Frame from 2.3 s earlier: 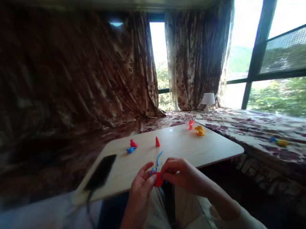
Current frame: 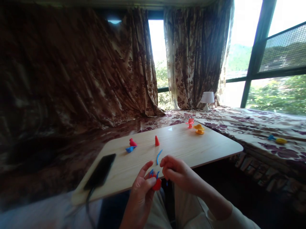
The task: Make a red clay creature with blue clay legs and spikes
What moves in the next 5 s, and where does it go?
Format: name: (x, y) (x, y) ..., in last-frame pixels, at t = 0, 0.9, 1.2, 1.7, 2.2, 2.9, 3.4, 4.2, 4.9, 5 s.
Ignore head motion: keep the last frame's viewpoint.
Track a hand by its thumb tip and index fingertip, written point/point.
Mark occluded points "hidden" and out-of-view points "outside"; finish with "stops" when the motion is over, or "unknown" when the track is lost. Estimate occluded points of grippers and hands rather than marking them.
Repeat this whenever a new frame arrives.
short blue clay piece: hidden hidden hidden hidden hidden (162, 173) (156, 169) (168, 173) (168, 178) (168, 177)
left hand: (155, 176)/(151, 161) (154, 173)/(148, 159) (154, 172)/(148, 159) (152, 172)/(147, 159) (151, 174)/(150, 160) (156, 174)/(155, 164) (156, 170)/(155, 162) (156, 171)/(156, 163) (157, 172)/(157, 165) (159, 173)/(158, 165)
right hand: (166, 172)/(162, 169) (156, 172)/(157, 175) (156, 168)/(158, 176) (160, 166)/(160, 172) (159, 180)/(162, 183) (160, 163)/(159, 162) (163, 171)/(158, 159) (163, 163)/(160, 155) (162, 169)/(161, 160) (162, 171)/(162, 162)

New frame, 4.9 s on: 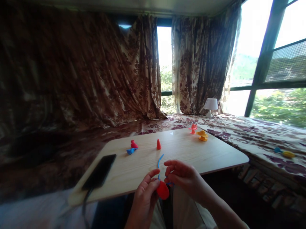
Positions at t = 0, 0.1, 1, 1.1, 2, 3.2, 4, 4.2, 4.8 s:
short blue clay piece: (171, 185) (171, 184) hidden hidden (166, 163) (167, 185) stops
left hand: (159, 177)/(159, 170) (161, 178)/(160, 170) (161, 180)/(160, 173) (159, 180)/(158, 172) (156, 177)/(156, 169) (163, 180)/(159, 171) (168, 185)/(161, 169) (166, 185)/(160, 169) (164, 185)/(158, 168)
right hand: (166, 175)/(164, 165) (166, 176)/(164, 167) (168, 156)/(165, 153) (169, 154)/(164, 151) (170, 162)/(168, 164) (169, 183)/(166, 188) (166, 186)/(166, 191) (169, 183)/(165, 187) (169, 185)/(165, 181)

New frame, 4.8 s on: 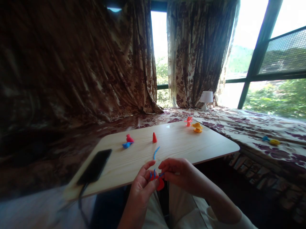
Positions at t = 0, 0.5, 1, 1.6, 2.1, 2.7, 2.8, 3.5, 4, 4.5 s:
red clay body with blue legs: (159, 183) (158, 181) (154, 177) (155, 178) (156, 179) stops
short blue clay piece: (161, 174) (161, 173) (155, 170) (156, 170) (155, 171) (155, 170) (155, 170) (154, 173) stops
left hand: (159, 176)/(154, 161) (158, 175)/(153, 159) (152, 171)/(149, 159) (153, 171)/(148, 159) (155, 172)/(150, 159) (153, 170)/(150, 160) (154, 170)/(151, 161) stops
right hand: (164, 176)/(159, 172) (165, 169)/(156, 169) (166, 148)/(161, 147) (158, 164)/(155, 169) (157, 171)/(155, 176) (158, 170)/(154, 174) (158, 170)/(153, 173) (158, 173)/(153, 174) (158, 172)/(156, 175) (158, 174)/(156, 177)

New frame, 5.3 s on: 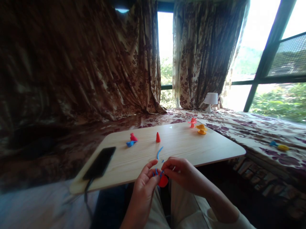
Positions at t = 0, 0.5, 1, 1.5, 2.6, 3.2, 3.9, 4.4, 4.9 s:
red clay body with blue legs: (163, 181) (162, 181) (162, 180) (162, 180) (160, 181) (158, 174) (152, 171) (154, 172) (155, 173)
short blue clay piece: (162, 174) (162, 173) (162, 173) (162, 174) (162, 176) (163, 171) (155, 165) (157, 166) (157, 167)
left hand: (160, 171)/(156, 160) (161, 171)/(156, 160) (160, 170)/(155, 160) (160, 171)/(156, 161) (158, 171)/(153, 160) (156, 169)/(150, 156) (151, 166)/(144, 156) (153, 166)/(147, 156) (154, 167)/(146, 155)
right hand: (166, 171)/(162, 175) (165, 171)/(162, 174) (164, 170)/(161, 177) (162, 175)/(160, 180) (160, 181)/(162, 182) (164, 171)/(165, 172) (166, 146)/(165, 153) (171, 151)/(164, 149) (169, 168)/(151, 167)

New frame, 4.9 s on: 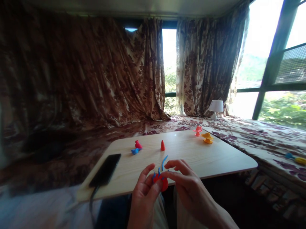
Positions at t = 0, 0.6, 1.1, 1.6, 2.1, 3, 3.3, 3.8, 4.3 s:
red clay body with blue legs: (162, 183) (162, 184) (165, 188) (163, 187) (167, 187) (168, 187) (171, 190) (169, 191) (152, 179)
short blue clay piece: (164, 177) (167, 179) (168, 181) (168, 181) (169, 178) (172, 178) (172, 180) hidden hidden
left hand: (161, 177)/(153, 164) (160, 178)/(154, 165) (164, 181)/(158, 167) (165, 179)/(157, 165) (164, 179)/(160, 166) (166, 183)/(160, 168) (166, 183)/(159, 166) (165, 183)/(159, 167) (151, 175)/(146, 165)
right hand: (176, 178)/(158, 176) (171, 182)/(166, 177) (170, 176)/(168, 182) (172, 174)/(169, 182) (171, 181)/(171, 189) (169, 184)/(169, 185) (174, 174)/(172, 176) (173, 180)/(173, 189) (171, 167)/(168, 171)

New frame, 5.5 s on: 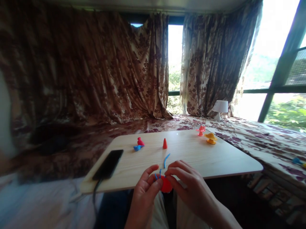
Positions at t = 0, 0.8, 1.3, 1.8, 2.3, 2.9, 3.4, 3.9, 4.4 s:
red clay body with blue legs: (165, 184) (165, 187) (168, 188) (167, 187) (164, 185) (149, 171) (150, 161) (153, 165) (151, 161)
left hand: (162, 176)/(158, 165) (164, 178)/(156, 165) (166, 180)/(158, 166) (165, 178)/(159, 166) (161, 176)/(155, 165) (149, 166)/(144, 159) (151, 154)/(147, 148) (152, 157)/(150, 151) (153, 153)/(151, 149)
right hand: (168, 176)/(165, 181) (169, 178)/(164, 183) (169, 177)/(170, 186) (169, 177)/(169, 186) (172, 166)/(170, 170) (174, 155)/(170, 158) (173, 155)/(171, 158) (178, 155)/(174, 156) (180, 156)/(175, 157)

